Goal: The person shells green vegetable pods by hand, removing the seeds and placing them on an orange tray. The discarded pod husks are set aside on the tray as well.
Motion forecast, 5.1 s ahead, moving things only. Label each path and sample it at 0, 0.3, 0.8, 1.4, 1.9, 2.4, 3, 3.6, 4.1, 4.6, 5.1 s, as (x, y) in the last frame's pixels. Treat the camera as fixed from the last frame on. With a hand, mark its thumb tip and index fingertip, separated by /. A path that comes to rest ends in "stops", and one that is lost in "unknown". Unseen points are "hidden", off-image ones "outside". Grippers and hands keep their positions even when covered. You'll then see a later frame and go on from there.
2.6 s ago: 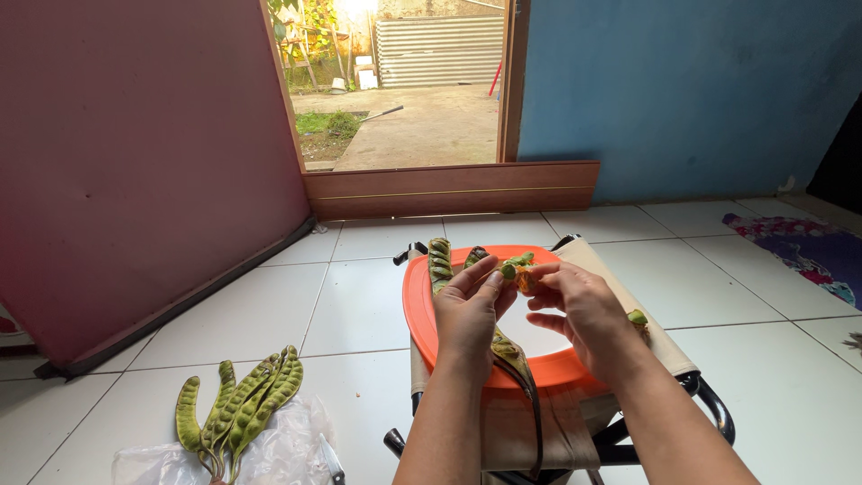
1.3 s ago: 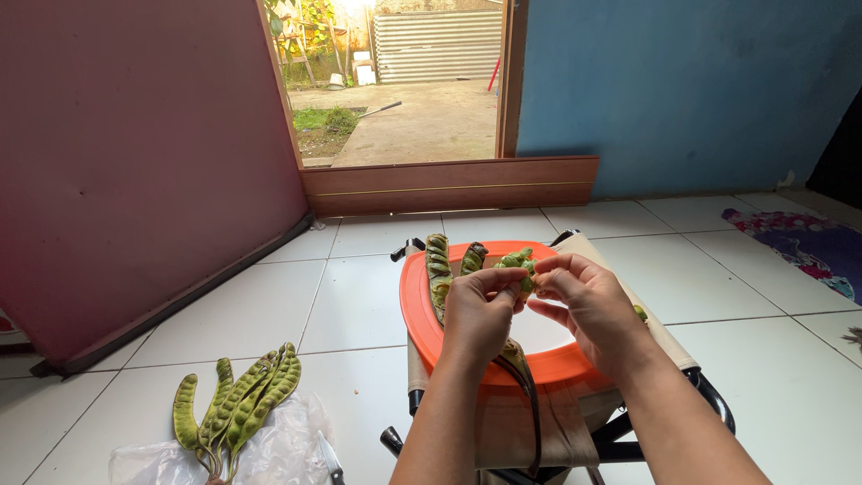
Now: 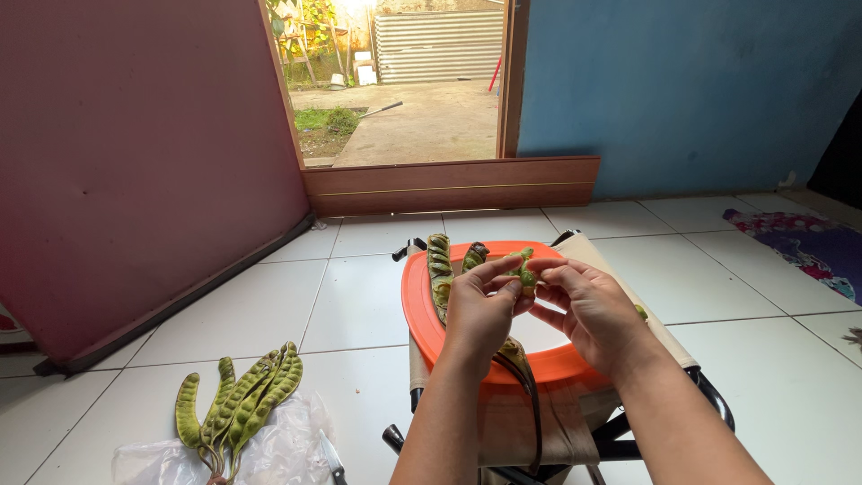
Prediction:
right hand: (549, 270)/(533, 267) (537, 278)/(527, 276) (540, 280)/(529, 276) (552, 259)/(540, 278) (529, 275)/(521, 277) (544, 273)/(527, 278) (543, 280)/(532, 281) (558, 265)/(542, 276) (531, 283)/(524, 279) (533, 277)/(525, 281) (550, 271)/(529, 276)

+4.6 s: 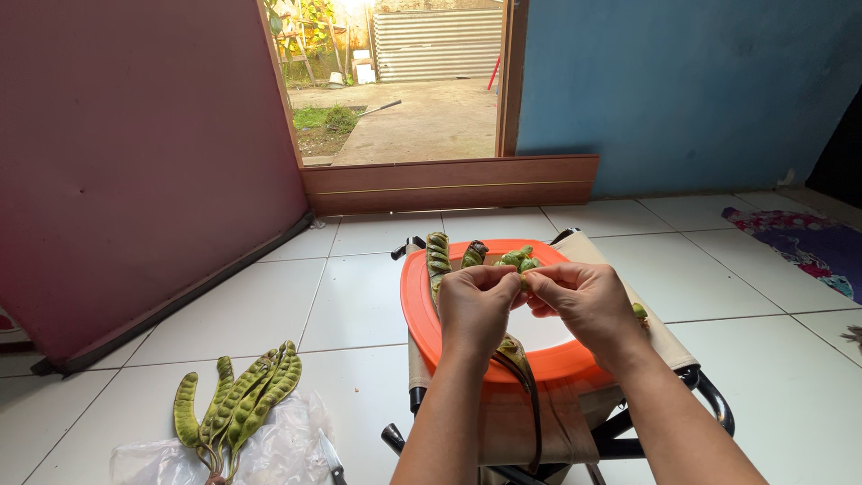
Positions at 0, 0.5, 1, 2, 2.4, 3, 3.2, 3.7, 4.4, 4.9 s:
right hand: (531, 276)/(522, 279) (548, 269)/(527, 274) (537, 274)/(522, 274) (545, 269)/(533, 278) (547, 275)/(533, 276) (530, 283)/(522, 273) (534, 283)/(523, 273) stops

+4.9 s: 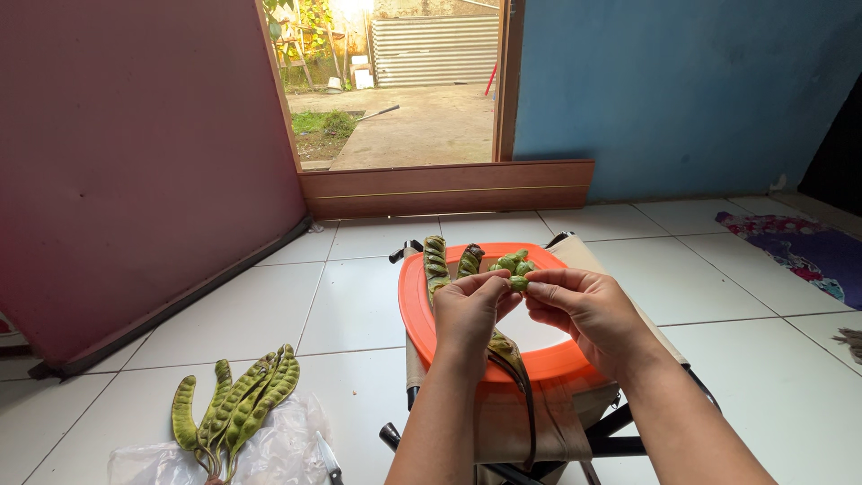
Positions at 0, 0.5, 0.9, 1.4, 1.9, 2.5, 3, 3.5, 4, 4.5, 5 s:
green petai bean: (517, 283) (513, 279) (521, 281) (580, 288) hidden hidden hidden hidden (514, 269) (511, 258) (514, 257)
orange bean skin: hidden (557, 283) (573, 280) (617, 284) (605, 290) (602, 303) (601, 305) (607, 306) (607, 306) hidden hidden
left hand: (503, 277)/(510, 274) (492, 276)/(505, 273) (512, 278)/(513, 275) (573, 290)/(567, 280) (582, 286)/(583, 276) (573, 284)/(576, 272) (530, 271)/(535, 264) (508, 271)/(512, 264) (509, 261)/(510, 263) (504, 257)/(509, 256) (474, 273)/(485, 260)
right hand: (537, 283)/(526, 281) (580, 283)/(545, 265) (582, 274)/(586, 257) (627, 278)/(622, 265) (609, 287)/(614, 273) (609, 298)/(610, 294) (652, 308)/(605, 300) (618, 296)/(612, 291) (560, 263)/(559, 249) (519, 254)/(514, 257) (522, 258)/(519, 255)

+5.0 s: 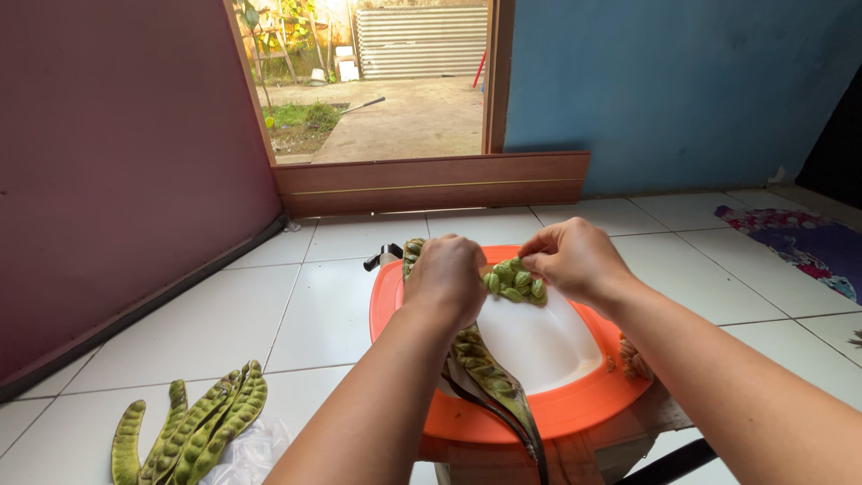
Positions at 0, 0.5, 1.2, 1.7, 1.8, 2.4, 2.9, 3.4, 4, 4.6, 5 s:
long green partly opened petai pod: (412, 257) (412, 257) (412, 257) (412, 257) (412, 257) (412, 257) (412, 257) (406, 311) (426, 337) (429, 357) (414, 355)
left hand: (470, 284)/(482, 267) (471, 280)/(482, 268) (452, 279)/(465, 270) (417, 282)/(440, 270) (412, 295)/(433, 297) (403, 316)/(405, 301) (393, 303)/(395, 304) (404, 294)/(408, 298) (416, 294)/(412, 279) (425, 327)/(422, 308) (410, 328)/(406, 309)
right hand: (527, 265)/(524, 260) (520, 261)/(516, 255) (555, 260)/(527, 209) (547, 253)/(527, 234) (540, 262)/(517, 240) (466, 308)/(454, 291) (440, 288)/(441, 280) (423, 305)/(436, 279) (432, 300)/(438, 273) (462, 321)/(471, 317) (448, 357)/(449, 326)

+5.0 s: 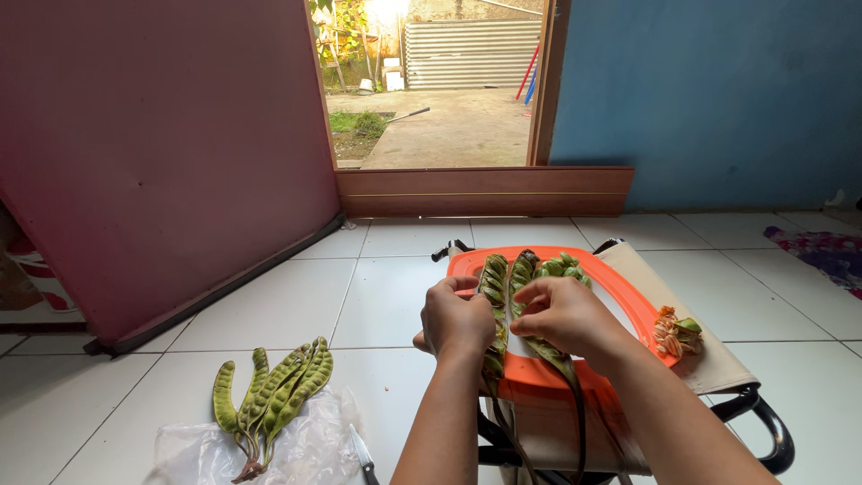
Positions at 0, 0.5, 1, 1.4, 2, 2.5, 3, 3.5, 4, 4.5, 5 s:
long green partly opened petai pod: (496, 310) (492, 305) (493, 304) (497, 306) (488, 312) (481, 308) (478, 312) (476, 311) (483, 311) (502, 283) (525, 269)
green petai bean: hidden hidden hidden hidden (495, 294) (495, 287) (498, 298) (499, 297) (503, 292) (534, 275) (556, 268)
left hand: (479, 302)/(475, 287) (481, 304)/(472, 293) (484, 306)/(479, 310) (487, 282)/(460, 277) (476, 288)/(469, 283) (476, 290)/(463, 285) (470, 292)/(463, 288) (466, 289)/(462, 286) (469, 291)/(466, 287) (480, 291)/(476, 294) (551, 265)/(548, 273)
right hand: (511, 326)/(511, 303) (496, 302)/(497, 288) (490, 286)/(500, 292) (495, 285)/(495, 289) (502, 282)/(499, 286) (504, 279)/(498, 275) (490, 305)/(484, 297) (501, 303)/(499, 296) (505, 300)/(502, 294) (543, 273)/(536, 272) (567, 264)/(563, 266)

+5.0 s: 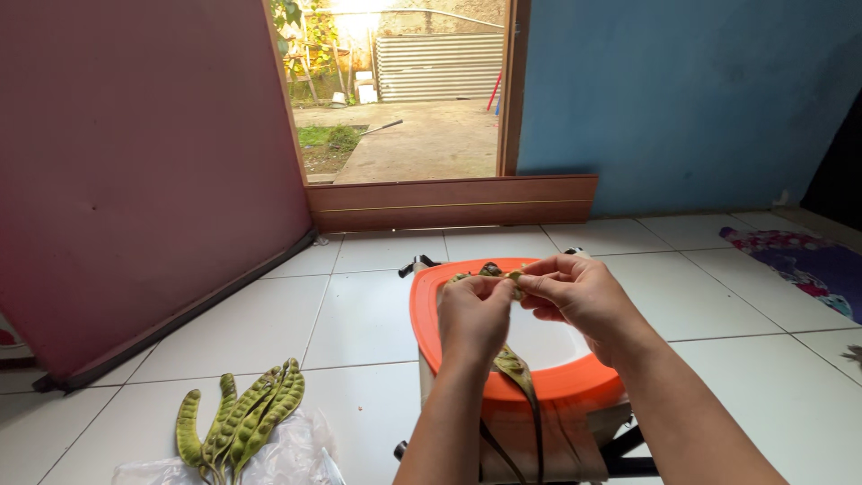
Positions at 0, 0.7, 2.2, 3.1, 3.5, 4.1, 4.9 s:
left hand: (509, 280)/(507, 286) (519, 282)/(523, 290) (507, 286)/(503, 279) (525, 289)/(525, 283) (530, 289)/(524, 290) (508, 287)/(512, 288) (508, 285)/(518, 290)
right hand: (523, 278)/(521, 279) (548, 273)/(538, 274) (533, 280)/(527, 274) (541, 280)/(530, 276) (545, 276)/(539, 272) (541, 265)/(533, 267) (528, 287)/(520, 281)

